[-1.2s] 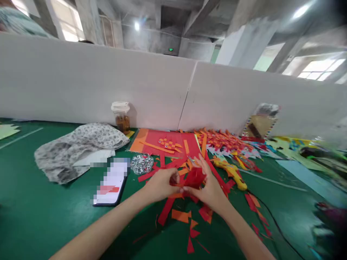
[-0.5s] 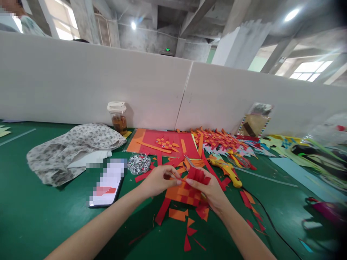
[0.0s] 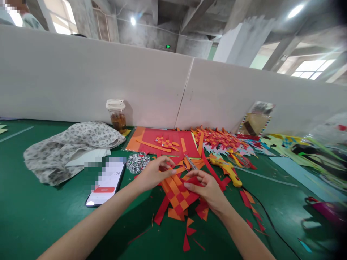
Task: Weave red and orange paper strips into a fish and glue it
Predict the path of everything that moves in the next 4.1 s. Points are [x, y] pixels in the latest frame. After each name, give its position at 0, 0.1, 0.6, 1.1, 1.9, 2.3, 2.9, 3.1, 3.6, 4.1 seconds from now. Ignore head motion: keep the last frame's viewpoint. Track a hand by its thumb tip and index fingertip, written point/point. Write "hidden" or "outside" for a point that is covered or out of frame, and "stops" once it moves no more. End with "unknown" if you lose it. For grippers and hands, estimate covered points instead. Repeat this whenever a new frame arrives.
red and orange woven paper piece: [181, 190] [183, 180] [184, 178] [189, 190] [189, 194] [191, 194] [192, 197] [192, 198] [191, 199] [190, 194]
left hand: [177, 170]/[174, 166] [175, 162]/[170, 156] [181, 174]/[178, 176] [184, 178]/[185, 182] [182, 182]/[184, 186] [184, 182]/[182, 184] [188, 189]/[184, 193] [188, 188]/[184, 194] [187, 187]/[184, 193] [190, 193]/[176, 192]
right hand: [186, 184]/[188, 177] [191, 177]/[194, 172] [189, 176]/[193, 169] [188, 178]/[191, 175] [187, 180]/[189, 181] [188, 180]/[189, 181] [189, 178]/[190, 181] [189, 179]/[190, 181] [188, 179]/[189, 174] [189, 180]/[192, 172]

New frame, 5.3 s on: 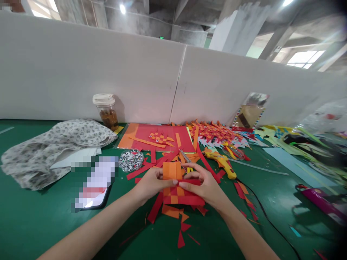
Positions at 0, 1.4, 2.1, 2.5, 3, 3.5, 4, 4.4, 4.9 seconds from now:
red and orange woven paper piece: [178, 186] [181, 183] [185, 192] [185, 197] [185, 197] [184, 193] stops
left hand: [181, 183]/[181, 179] [178, 181]/[165, 178] [180, 185]/[174, 182] [181, 189]/[176, 187] [180, 193]/[176, 186] [179, 194]/[173, 181] [180, 185]/[173, 185] [180, 190]/[174, 183] [179, 191]/[173, 181]
right hand: [181, 183]/[181, 166] [182, 178]/[183, 166] [180, 184]/[178, 178] [181, 184]/[181, 184] [180, 182]/[180, 184] [181, 182]/[184, 171] stops

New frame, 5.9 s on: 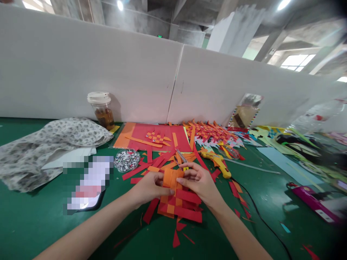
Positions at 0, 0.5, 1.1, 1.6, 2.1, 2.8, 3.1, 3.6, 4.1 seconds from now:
red and orange woven paper piece: [177, 195] [173, 198] [170, 188] [172, 185] [177, 192] [180, 194] [178, 191] stops
left hand: [176, 194]/[177, 188] [177, 195]/[177, 191] [174, 180]/[175, 177] [174, 179]/[173, 176] [177, 189]/[170, 181] [175, 187]/[169, 181] [173, 186]/[168, 177] [174, 190]/[166, 178] [173, 189]/[170, 181]
right hand: [177, 180]/[181, 169] [174, 183]/[178, 171] [174, 185]/[176, 173] [174, 183]/[176, 179] [174, 183]/[172, 180] [175, 184]/[170, 176] [175, 182]/[171, 175] [175, 179]/[172, 175] [177, 179]/[181, 180]

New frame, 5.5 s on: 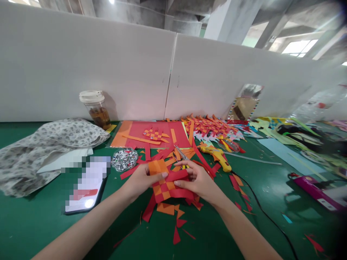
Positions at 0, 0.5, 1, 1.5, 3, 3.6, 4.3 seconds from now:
red and orange woven paper piece: [168, 182] [167, 181] [165, 176] [166, 180] [165, 179] [164, 175] [166, 179]
left hand: [169, 173]/[168, 176] [172, 184]/[170, 169] [170, 179]/[167, 168] [173, 184]/[171, 173] [167, 171]/[163, 176] [166, 169]/[163, 171] [167, 171]/[167, 171]
right hand: [175, 184]/[176, 167] [174, 180]/[176, 167] [174, 180]/[176, 161] [173, 179]/[174, 166] [178, 173]/[180, 162] [180, 172]/[183, 158] [184, 169]/[187, 157]

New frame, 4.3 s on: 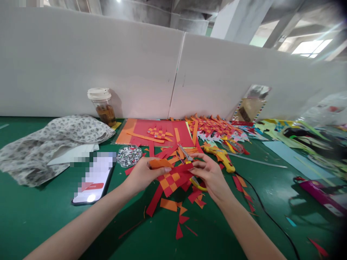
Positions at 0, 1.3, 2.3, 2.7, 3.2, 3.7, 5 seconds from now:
red and orange woven paper piece: [170, 176] [172, 181] [171, 169] [173, 172] [177, 178] [174, 178] [181, 167]
left hand: [171, 169]/[171, 169] [174, 171]/[173, 175] [169, 162]/[167, 166] [171, 163]/[169, 166] [176, 170]/[176, 173] [172, 166]/[172, 168] [180, 174]/[177, 167]
right hand: [189, 167]/[191, 156] [179, 174]/[178, 173] [186, 165]/[188, 180] [181, 166]/[181, 180] [183, 167]/[187, 177] [183, 168]/[193, 181] [191, 162]/[193, 176]

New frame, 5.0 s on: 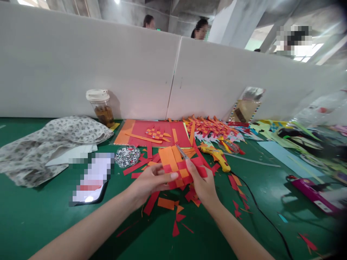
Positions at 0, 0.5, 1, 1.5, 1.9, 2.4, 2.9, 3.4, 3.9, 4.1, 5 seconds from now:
red and orange woven paper piece: [178, 166] [162, 169] [148, 167] [165, 189] [167, 192] [166, 194] [166, 193] [166, 193] stops
bunch of red and orange paper scraps: [175, 209] [175, 209] [176, 183] [174, 177] stops
left hand: [177, 173]/[174, 167] [169, 173]/[167, 169] [155, 171]/[153, 168] [171, 197]/[169, 184] [160, 191]/[159, 170] [161, 227]/[169, 216] [164, 231]/[172, 212] [165, 230]/[173, 213] [164, 228]/[173, 211] [165, 226]/[173, 211] [169, 236]/[172, 207]
right hand: [188, 162]/[190, 175] [184, 181]/[180, 186] [180, 165]/[168, 166] [174, 192]/[175, 182] [175, 200]/[176, 187] [177, 201]/[176, 184] [179, 209]/[178, 203] [193, 214]/[178, 204] [188, 199]/[178, 191] [184, 192]/[175, 189] [171, 192]/[164, 176]

